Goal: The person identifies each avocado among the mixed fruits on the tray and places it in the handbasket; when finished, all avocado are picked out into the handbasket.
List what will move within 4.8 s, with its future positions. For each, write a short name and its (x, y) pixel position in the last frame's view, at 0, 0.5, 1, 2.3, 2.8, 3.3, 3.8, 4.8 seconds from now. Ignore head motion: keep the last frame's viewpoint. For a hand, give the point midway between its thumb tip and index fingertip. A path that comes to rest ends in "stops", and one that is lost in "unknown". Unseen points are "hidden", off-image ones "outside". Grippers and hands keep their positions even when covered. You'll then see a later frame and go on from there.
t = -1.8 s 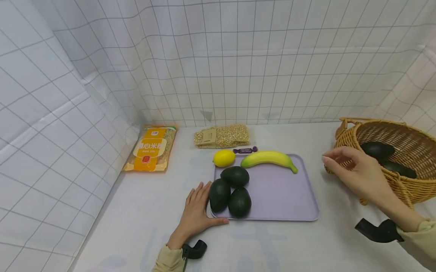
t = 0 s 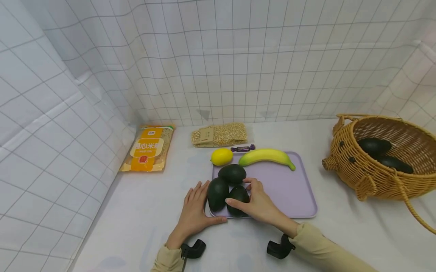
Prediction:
dark green avocado: (238, 201) (239, 200) (249, 200) (274, 189) (317, 159) (368, 135) (391, 128) hidden
right hand: (229, 189) (230, 192) (238, 196) (266, 188) (310, 157) (364, 130) (390, 117) (357, 134)

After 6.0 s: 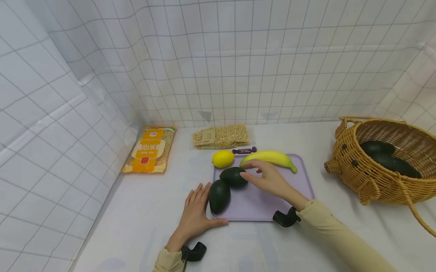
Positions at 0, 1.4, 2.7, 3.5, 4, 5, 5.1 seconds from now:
dark green avocado: (234, 178) (236, 177) (261, 178) (291, 158) (326, 143) (403, 129) (404, 130)
right hand: (234, 170) (227, 173) (249, 178) (280, 157) (318, 142) (395, 119) (396, 119)

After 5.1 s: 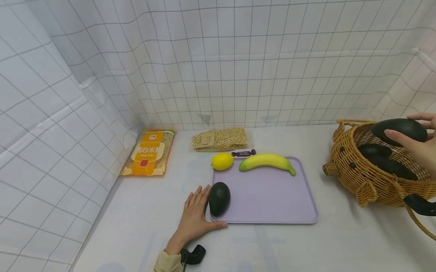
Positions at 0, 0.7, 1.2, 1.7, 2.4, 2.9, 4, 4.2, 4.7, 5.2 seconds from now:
dark green avocado: (399, 132) (394, 138) (362, 140) stops
dark green avocado: (219, 199) (219, 199) (219, 199) (219, 199) (219, 199) (219, 199) (222, 200) (224, 200) (232, 199) (247, 187)
right hand: (392, 122) (395, 123) (351, 141) (287, 164) (234, 181) (216, 183) (210, 190) (213, 191) (222, 190) (238, 181)

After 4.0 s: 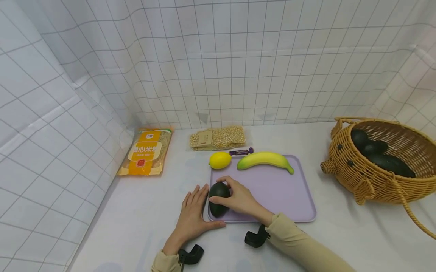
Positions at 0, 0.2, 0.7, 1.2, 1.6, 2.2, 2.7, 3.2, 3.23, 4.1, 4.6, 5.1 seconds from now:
dark green avocado: (219, 199) (221, 199) (229, 198) (244, 186) (263, 172) (306, 149) (357, 130) (393, 126) (395, 126) (407, 129) (403, 130) (400, 130)
right hand: (207, 189) (210, 190) (219, 190) (235, 180) (255, 167) (301, 146) (353, 125) (391, 116) (393, 116) (406, 117) (399, 117) (398, 117)

